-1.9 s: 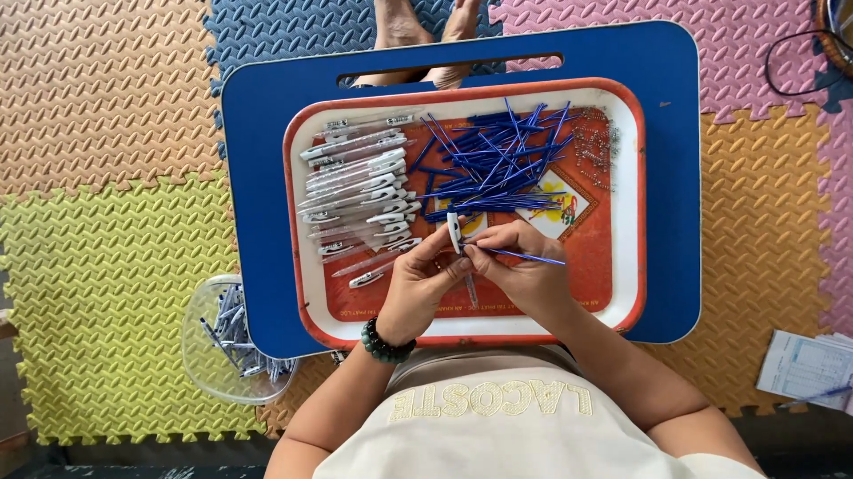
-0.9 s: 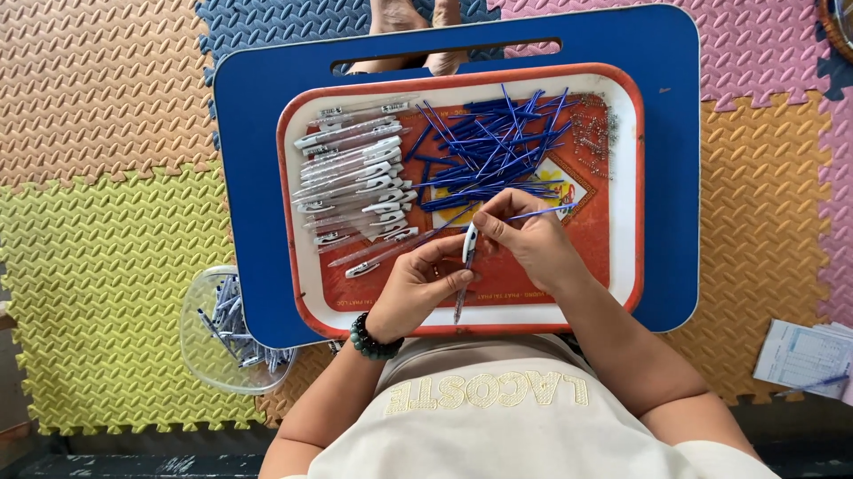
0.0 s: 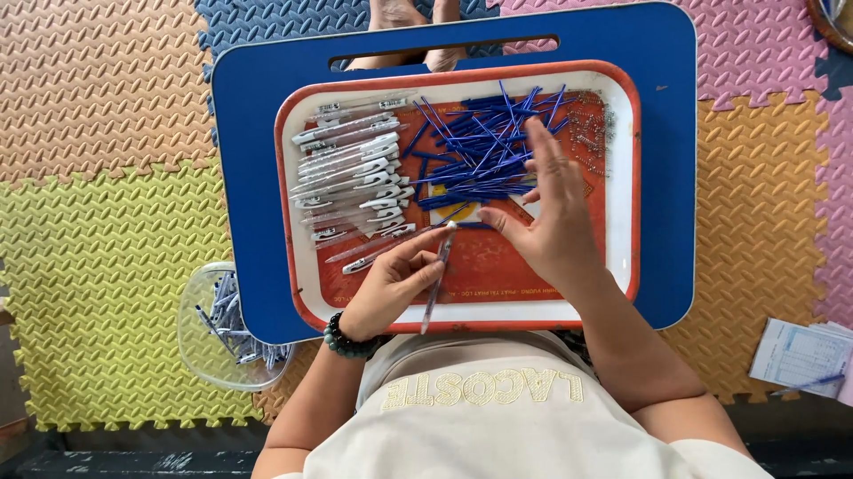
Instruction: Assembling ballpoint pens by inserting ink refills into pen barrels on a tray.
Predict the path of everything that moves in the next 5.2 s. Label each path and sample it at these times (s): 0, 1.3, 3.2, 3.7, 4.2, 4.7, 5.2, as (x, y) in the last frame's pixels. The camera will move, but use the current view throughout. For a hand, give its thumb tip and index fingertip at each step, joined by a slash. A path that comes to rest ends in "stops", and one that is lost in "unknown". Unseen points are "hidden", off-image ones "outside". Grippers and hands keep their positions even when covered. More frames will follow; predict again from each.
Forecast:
clear pen barrel with white clip: (439, 275) (349, 239) hidden hidden hidden hidden hidden
clear pen barrel with white clip: hidden hidden hidden hidden hidden (246, 216) (403, 240)
blue ink refill: hidden (556, 177) (626, 154) (625, 152) (620, 153) (532, 211) (504, 188)
left hand: (439, 268)/(442, 228) (359, 235)/(359, 217) unknown
right hand: (478, 207)/(533, 123) (553, 176)/(552, 171) (614, 154)/(611, 151) (611, 153)/(608, 149) (600, 156)/(601, 152) (535, 199)/(529, 208) (497, 190)/(489, 207)

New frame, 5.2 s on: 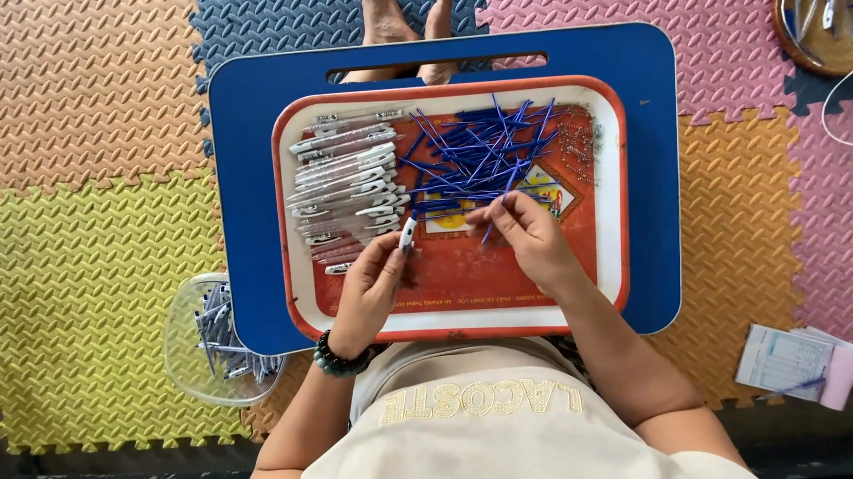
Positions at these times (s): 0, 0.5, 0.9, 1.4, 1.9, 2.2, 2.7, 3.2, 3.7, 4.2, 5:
clear pen barrel with white clip: (401, 253) (449, 252) (452, 254) (455, 254) (448, 256) (452, 255) (453, 253) (460, 262) (459, 291) (440, 290) (451, 290)
blue ink refill: (501, 202) (509, 219) (503, 237) (503, 241) (505, 237) (505, 238) (505, 247) (528, 213) (559, 206) (554, 191) (538, 149)
short blue pen plunger: hidden hidden hidden hidden hidden hidden hidden (470, 207) (501, 217) (511, 213) (497, 230)
left hand: (398, 252)/(408, 232) (445, 246)/(449, 218) (456, 252)/(456, 222) (453, 252)/(453, 225) (445, 249)/(450, 225) (448, 249)/(453, 223) (449, 253)/(447, 225) (458, 257)/(461, 228) (457, 287)/(468, 260) (440, 283)/(447, 244) (450, 284)/(456, 234)
right hand: (495, 204)/(486, 220) (474, 233)/(481, 226) (458, 241)/(470, 237) (455, 244)/(471, 241) (459, 239)/(473, 237) (457, 240)/(470, 237) (455, 241)/(469, 240) (486, 210)/(485, 203) (522, 188)/(511, 192) (515, 183)/(520, 168) (543, 146)/(538, 153)

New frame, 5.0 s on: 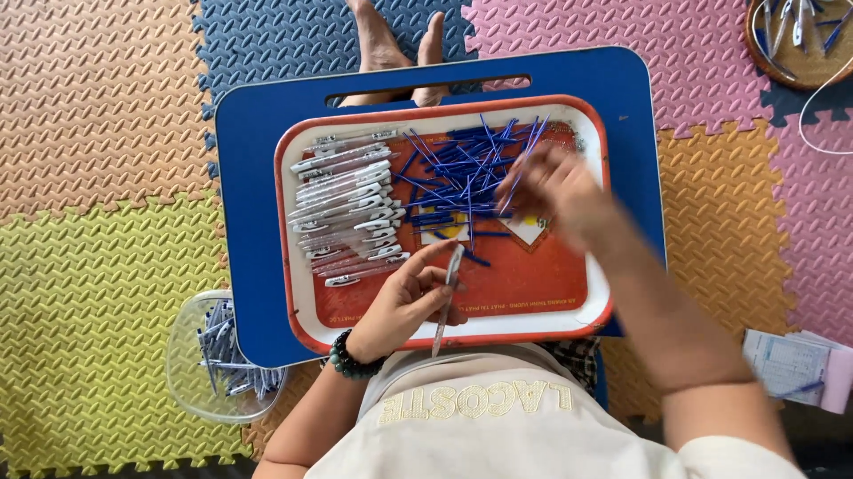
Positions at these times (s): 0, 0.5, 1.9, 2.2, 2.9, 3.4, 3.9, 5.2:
clear pen barrel with white clip: hidden hidden hidden hidden hidden (336, 267) (439, 259) (455, 278)
blue ink refill: hidden hidden hidden hidden (489, 236) (489, 226) (490, 227) (507, 207)
left hand: (447, 292)/(451, 245) (447, 279)/(452, 237) (181, 298)/(171, 288) (241, 345)/(231, 344) (232, 342)/(229, 343) (323, 259)/(315, 236) (434, 258)/(436, 228) (453, 277)/(455, 248)

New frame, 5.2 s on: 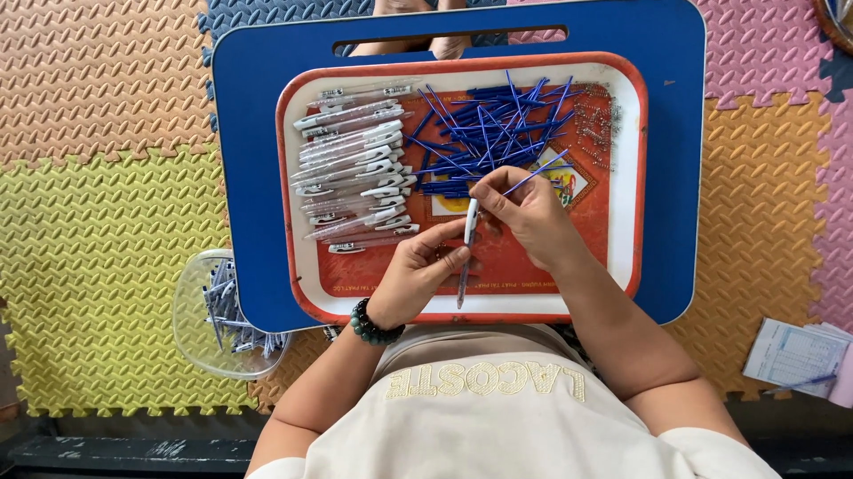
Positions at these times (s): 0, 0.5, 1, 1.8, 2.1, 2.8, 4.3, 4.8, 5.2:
clear pen barrel with white clip: (467, 250) (455, 273) (456, 269) (436, 286) (366, 198) hidden hidden (338, 199) (338, 199)
blue ink refill: (529, 177) (620, 142) (572, 161) (506, 185) (584, 144) (597, 132) (585, 124) (589, 125) (581, 126)
blue ink refill: hidden (484, 199) (470, 182) hidden hidden hidden hidden hidden hidden
left hand: (464, 249)/(469, 219) (454, 271)/(460, 238) (455, 262)/(452, 212) (437, 259)/(446, 238) (362, 206)/(367, 178) (371, 181)/(353, 143) (367, 192)/(354, 161) unknown
right hand: (480, 187)/(477, 190) (569, 126)/(555, 135) (486, 189)/(469, 197) (519, 167)/(509, 177) (575, 143)/(569, 145) (592, 131)/(578, 134) (577, 124)/(565, 131) (589, 119)/(571, 131) (580, 119)/(566, 129)

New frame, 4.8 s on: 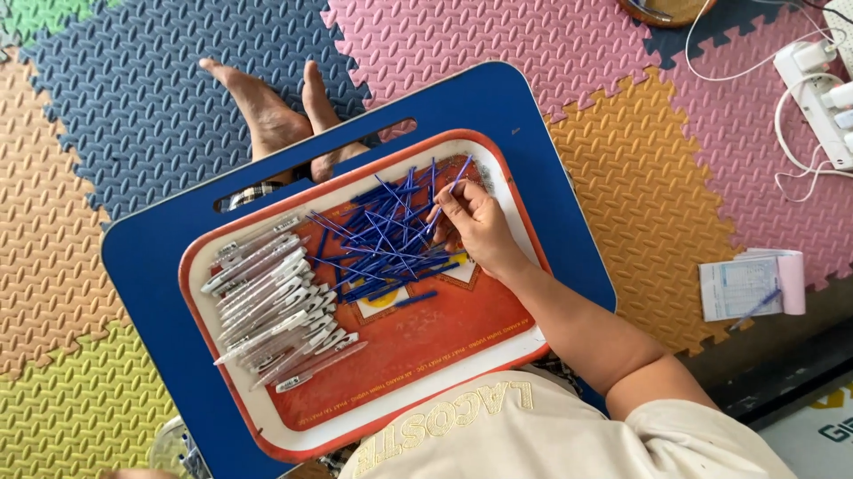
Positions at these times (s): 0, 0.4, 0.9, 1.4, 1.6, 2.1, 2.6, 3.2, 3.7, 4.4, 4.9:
clear pen barrel with white clip: hidden hidden hidden outside (147, 456) (407, 352) (419, 389) (411, 384) (386, 343) stops
blue ink refill: (449, 193) (445, 194) (442, 196) (448, 192) (449, 194) (414, 282) (444, 272) (464, 280) (457, 278) (448, 277) (446, 277)
short blue pen plunger: hidden hidden hidden hidden hidden (434, 333) (442, 364) (426, 356) hidden hidden hidden
right hand: (446, 190)/(438, 201) (439, 190)/(435, 200) (435, 203)/(430, 206) (444, 195)/(437, 201) (444, 196)/(438, 204) (422, 298)/(415, 297) (445, 288)/(440, 284) (459, 297)/(454, 294) (449, 304)/(446, 294) (441, 305)/(439, 294) (440, 307)/(438, 296)

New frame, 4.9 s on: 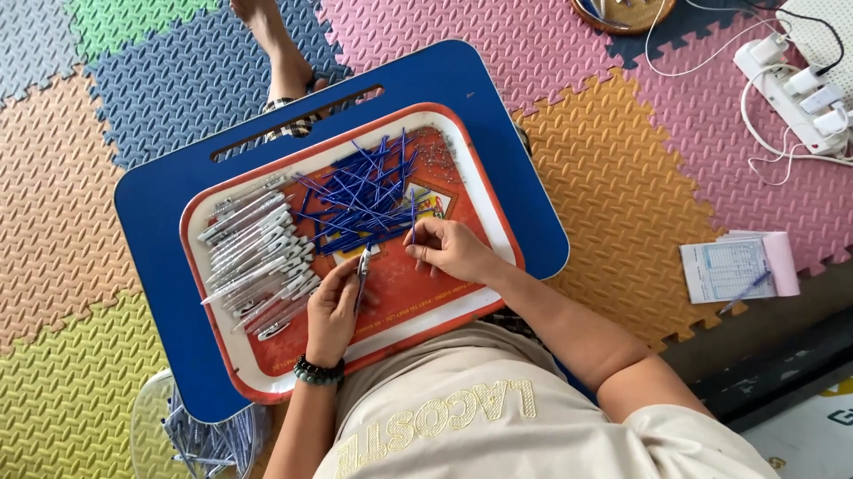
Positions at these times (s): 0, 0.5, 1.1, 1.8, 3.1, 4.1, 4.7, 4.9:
clear pen barrel with white clip: (360, 282) (363, 283) (370, 286) (358, 273) (369, 269) (374, 287) (366, 295) (360, 311)
blue ink refill: (413, 224) (418, 226) (434, 92) (384, 231) (394, 250) (408, 216) (414, 204) (432, 173)
left hand: (353, 276)/(360, 256) (356, 277)/(363, 256) (367, 282)/(365, 253) (359, 274)/(343, 242) (364, 270)/(349, 241) (376, 288)/(368, 254) (361, 297)/(363, 264) (355, 303)/(349, 263)
right hand: (407, 250)/(408, 243) (409, 248)/(412, 246) (447, 106)/(433, 110) (361, 258)/(365, 250) (357, 264)/(362, 257) (366, 226)/(372, 229) (370, 205)/(363, 205) (384, 172)/(379, 168)

